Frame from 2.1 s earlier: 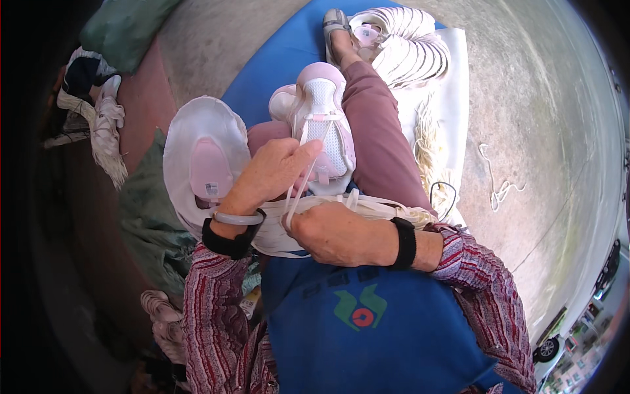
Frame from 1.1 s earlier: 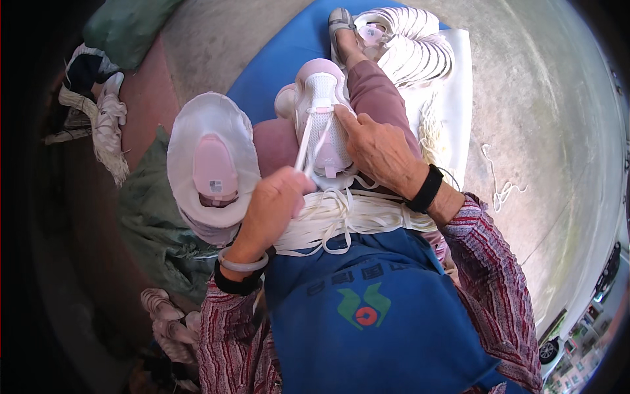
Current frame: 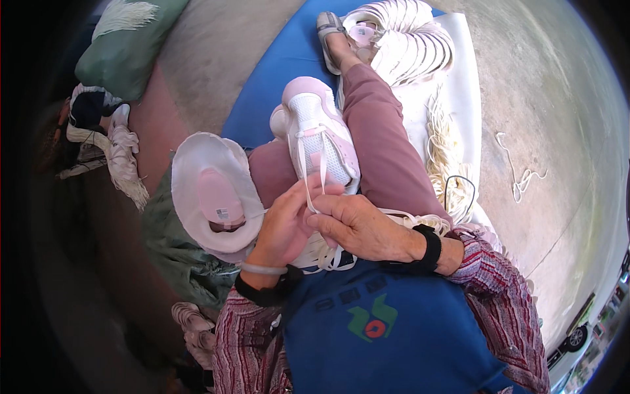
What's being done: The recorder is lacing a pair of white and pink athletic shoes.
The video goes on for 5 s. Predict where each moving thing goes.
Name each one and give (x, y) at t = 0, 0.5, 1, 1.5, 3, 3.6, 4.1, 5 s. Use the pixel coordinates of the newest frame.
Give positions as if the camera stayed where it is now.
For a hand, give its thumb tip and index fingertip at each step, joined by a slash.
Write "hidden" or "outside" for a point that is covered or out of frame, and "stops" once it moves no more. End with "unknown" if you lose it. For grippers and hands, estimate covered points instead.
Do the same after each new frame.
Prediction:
white flat shoelace: (313, 182) (311, 145) (267, 164) (283, 174) (327, 166) (290, 159) (316, 141) (312, 142)
left hand: (303, 178)/(330, 180) (260, 225)/(282, 242) (142, 304)/(141, 302) (262, 199)/(270, 183) (211, 187)/(235, 184) (137, 256)/(145, 243) (287, 146)/(285, 152) (294, 190)/(299, 184)
right hand: (313, 219)/(318, 227) (386, 157)/(385, 177) (408, 142)/(409, 165) (307, 274)/(312, 269) (357, 192)/(356, 193) (588, 109)/(580, 102) (356, 151)/(349, 142) (400, 189)/(393, 175)

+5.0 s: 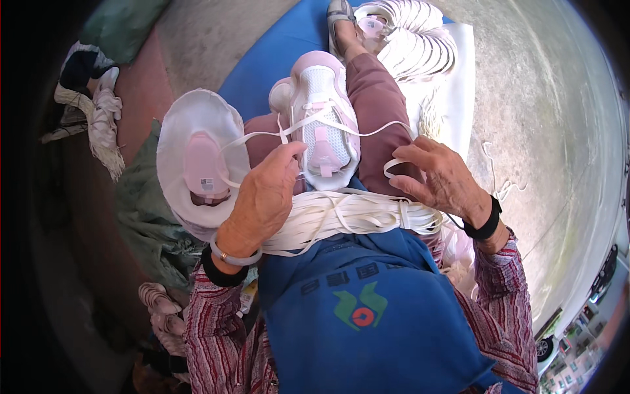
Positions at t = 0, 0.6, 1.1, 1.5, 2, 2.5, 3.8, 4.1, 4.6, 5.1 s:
left hand: (297, 163)/(302, 158) (285, 170)/(287, 161) (275, 165)/(283, 167) (288, 159)/(291, 167) (286, 150)/(289, 150) (284, 142)/(285, 142) (294, 121)/(293, 118) (300, 117)/(296, 115) (311, 133)/(298, 120) (301, 133)/(295, 122)
right hand: (401, 178)/(397, 163) (374, 130)/(365, 121) (396, 153)/(383, 141) (387, 158)/(385, 152) (379, 156)/(374, 150) (359, 111)/(358, 107) (354, 107)/(356, 118) (345, 109)/(351, 111) (348, 131)/(355, 122) (351, 133)/(346, 119)

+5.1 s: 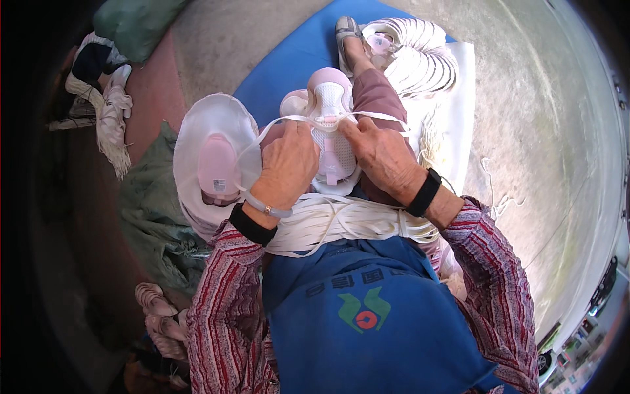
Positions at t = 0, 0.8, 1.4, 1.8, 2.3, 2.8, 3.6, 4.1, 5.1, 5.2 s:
white flat shoelace: (330, 120) (320, 120) (310, 151) (322, 174) (373, 188) (317, 156) (319, 158) (319, 146) (325, 165) (323, 166)
left hand: (309, 143)/(304, 133) (299, 132)/(296, 124) (302, 156)/(301, 163) (352, 181)/(361, 199) (377, 279)/(384, 262) (327, 153)/(335, 166) (320, 179)/(317, 189) (310, 144)/(308, 120) (341, 195)/(337, 197) (348, 200)/(343, 201)
right hand: (355, 145)/(352, 132) (312, 144)/(316, 138) (334, 219)/(336, 224) (365, 248)/(360, 249) (395, 214)/(387, 227) (343, 202)/(345, 195) (347, 145)/(352, 130) (352, 142)/(340, 124) (339, 165)/(338, 167) (334, 168)/(335, 175)

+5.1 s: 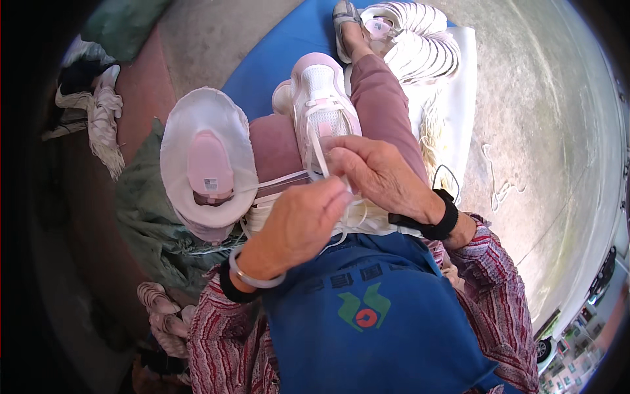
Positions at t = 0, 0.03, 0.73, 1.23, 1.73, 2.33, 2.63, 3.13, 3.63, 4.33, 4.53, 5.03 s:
white flat shoelace: (321, 160) (319, 161) (322, 155) (327, 122) (306, 180) (315, 208) (301, 162) (322, 124) (332, 119) (328, 118) stops
left hand: (340, 191)/(335, 193) (347, 196)/(342, 196) (321, 141)/(344, 146) (228, 194)/(245, 213) (266, 257)/(280, 264) (323, 294)/(359, 308) (233, 264)/(264, 254) (120, 282)/(128, 288) (268, 170)/(274, 163) (275, 124)/(275, 128) (271, 132)/(275, 132) (290, 130)/(293, 126)
right hand: (336, 158)/(335, 160) (330, 162)/(332, 169) (339, 194)/(337, 199) (407, 130)/(395, 142) (320, 303)/(314, 290) (317, 185)/(317, 136) (377, 137)/(363, 147) (546, 104)/(540, 101) (373, 136)/(360, 125) (376, 119)/(374, 114) (392, 117)/(386, 114) (371, 129)/(369, 122)

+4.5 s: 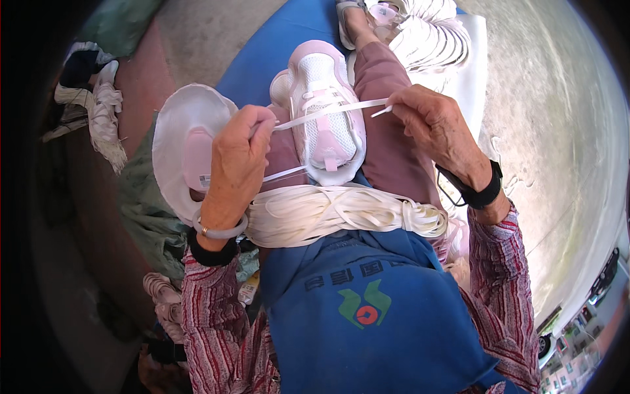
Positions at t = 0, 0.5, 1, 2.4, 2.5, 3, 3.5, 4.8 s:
left hand: (270, 124)/(275, 124) (290, 121)/(294, 117) (289, 117)/(288, 112) (294, 133)/(299, 108) (296, 131)/(300, 109) (303, 127)/(308, 121) (330, 176)/(328, 165) (317, 128)/(310, 128)
right hand: (401, 110)/(395, 106) (378, 122)/(376, 114) (368, 116)/(366, 110) (361, 122)/(359, 110) (354, 125)/(353, 112) (350, 124)/(347, 114) (363, 226)/(360, 220) (341, 123)/(346, 120)

